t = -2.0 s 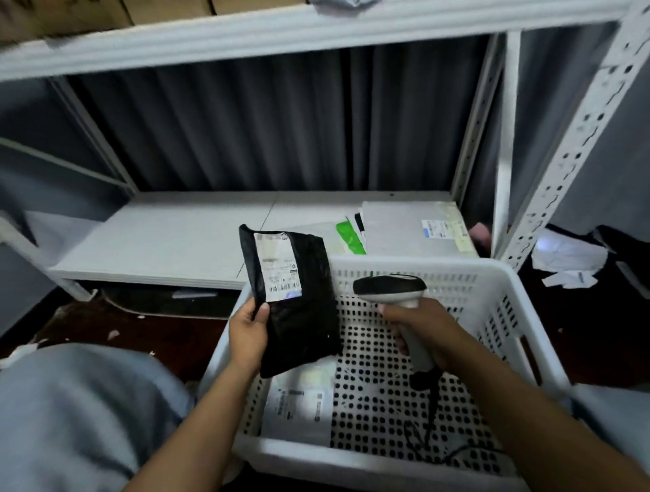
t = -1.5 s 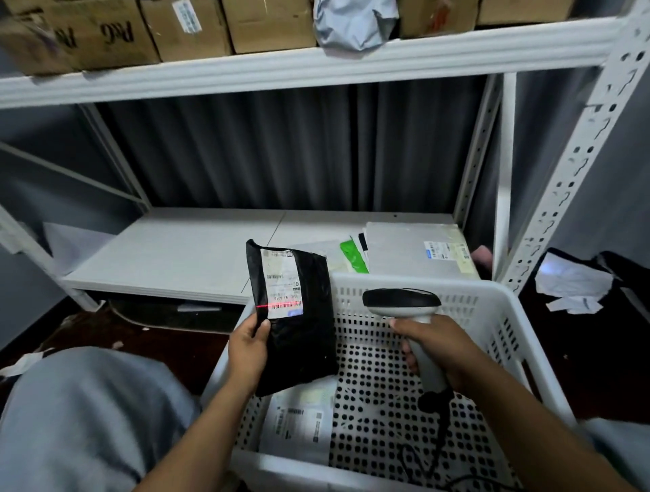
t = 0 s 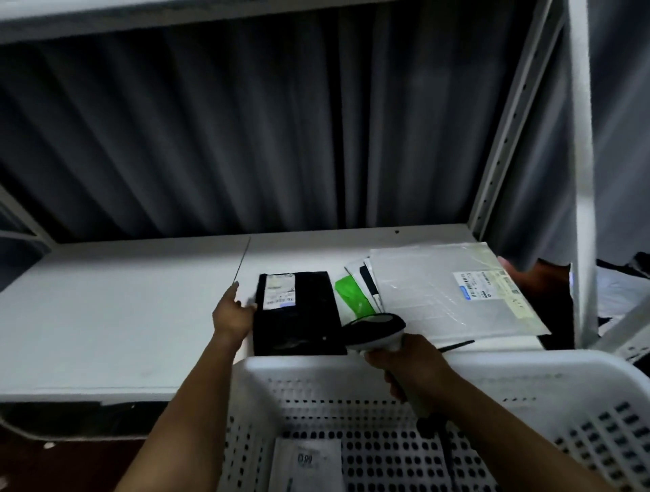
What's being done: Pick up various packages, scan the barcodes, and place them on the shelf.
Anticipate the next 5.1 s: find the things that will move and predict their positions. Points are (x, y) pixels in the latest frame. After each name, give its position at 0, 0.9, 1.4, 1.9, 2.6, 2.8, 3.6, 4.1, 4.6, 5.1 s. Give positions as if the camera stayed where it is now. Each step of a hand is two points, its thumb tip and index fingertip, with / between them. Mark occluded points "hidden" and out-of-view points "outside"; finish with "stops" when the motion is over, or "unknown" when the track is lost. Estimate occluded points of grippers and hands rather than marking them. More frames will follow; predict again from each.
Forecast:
pale grey poly mailer: hidden outside outside outside outside outside outside outside outside (306, 308)
handheld barcode scanner: (376, 334) outside outside outside outside outside outside outside outside (445, 363)
left hand: (255, 305)/(238, 284) outside outside outside outside/(373, 476) outside outside outside outside (264, 302)/(266, 281)
right hand: (366, 354)/(376, 363) outside outside outside outside outside outside outside outside (430, 392)/(447, 416)

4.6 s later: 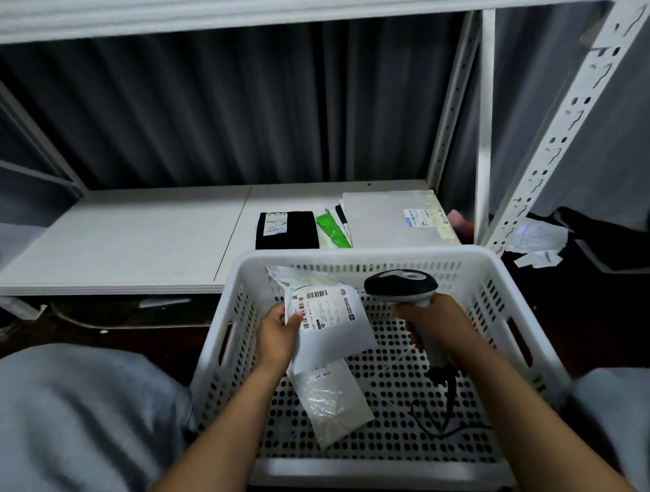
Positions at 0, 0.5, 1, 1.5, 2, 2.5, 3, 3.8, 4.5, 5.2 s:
pale grey poly mailer: (323, 318) (289, 208) (285, 229) (288, 235) stops
long glossy white mailer: (329, 396) (329, 396) (329, 396) (329, 396) (332, 361) (334, 355) (358, 343) (316, 327) (318, 323) (284, 216)
handheld barcode scanner: (403, 287) (368, 233) (340, 222) (356, 278) (383, 339) (389, 333) (394, 300) (422, 298) (423, 291) (380, 253)
left hand: (300, 311)/(301, 305) (264, 208)/(265, 196) (270, 231)/(261, 220) (286, 273)/(291, 262) (324, 372)/(298, 363) (323, 362)/(304, 355) (332, 327)/(333, 309) (267, 319)/(269, 319) (270, 321)/(274, 320) (263, 249)/(263, 237)
right hand: (396, 307)/(407, 322) (359, 249)/(365, 257) (334, 235)/(339, 240) (353, 293)/(363, 302) (381, 350)/(393, 360) (385, 346)/(394, 354) (381, 318)/(382, 320) (411, 318)/(418, 321) (413, 313)/(422, 314) (373, 271)/(380, 275)

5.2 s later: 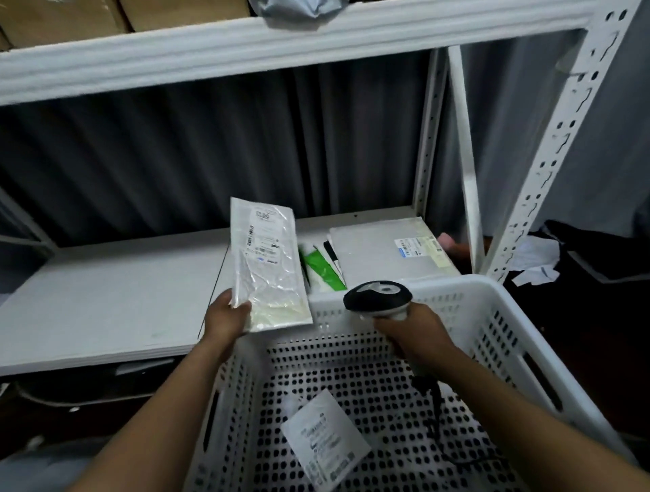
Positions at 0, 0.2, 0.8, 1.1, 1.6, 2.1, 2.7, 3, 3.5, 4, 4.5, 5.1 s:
long glossy white mailer: (268, 266) (264, 249) (275, 268) stops
small white padded envelope: (326, 441) (326, 441) (326, 441) (326, 441) (330, 444) (333, 447) (353, 396) (361, 362) (289, 366) (298, 365) (294, 334) (280, 263)
handheld barcode scanner: (379, 300) (354, 276) (344, 284) (369, 304) (395, 388) (391, 396) (400, 372) (428, 355) (419, 367) (418, 363) (402, 338) (372, 283)
left hand: (248, 305)/(247, 291) (254, 291)/(255, 271) (259, 272)/(249, 261) (292, 297)/(289, 279) (317, 436)/(299, 412) (313, 433)/(295, 420) (317, 351)/(310, 343) (349, 415)/(345, 384) (287, 414)/(279, 396) (297, 410)/(289, 392) (281, 351)/(279, 348) (274, 279)/(272, 273)
right hand: (374, 321)/(383, 326) (347, 294)/(352, 298) (338, 298)/(344, 302) (364, 323)/(373, 331) (390, 400)/(403, 415) (389, 409)/(397, 423) (396, 401)/(397, 395) (405, 379)/(408, 377) (408, 395)/(419, 406) (406, 389)/(417, 404) (393, 361)/(402, 375) (364, 296)/(371, 302)

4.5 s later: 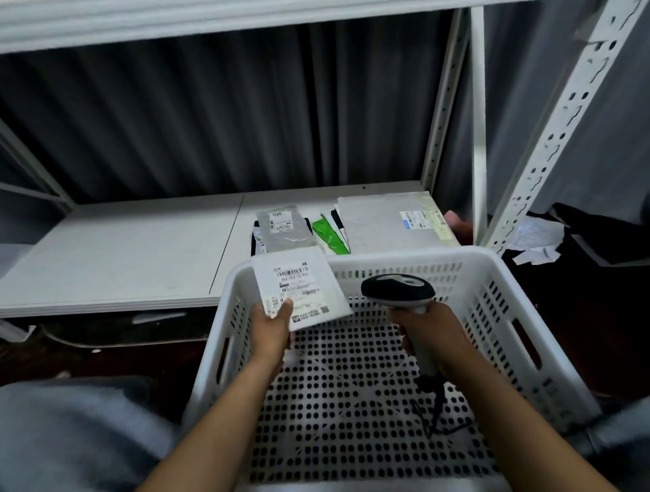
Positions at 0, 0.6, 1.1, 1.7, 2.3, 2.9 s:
small white padded envelope: (301, 289) (289, 227) (295, 227) (303, 242) hidden hidden
handheld barcode scanner: (399, 292) (376, 248) (376, 240) (518, 210) hidden hidden
left hand: (288, 302)/(286, 300) (282, 242)/(281, 237) (273, 237)/(268, 238) (354, 252)/(345, 233) outside unknown
right hand: (389, 312)/(397, 323) (367, 259)/(373, 265) (369, 253)/(376, 258) (491, 239)/(502, 245) unknown

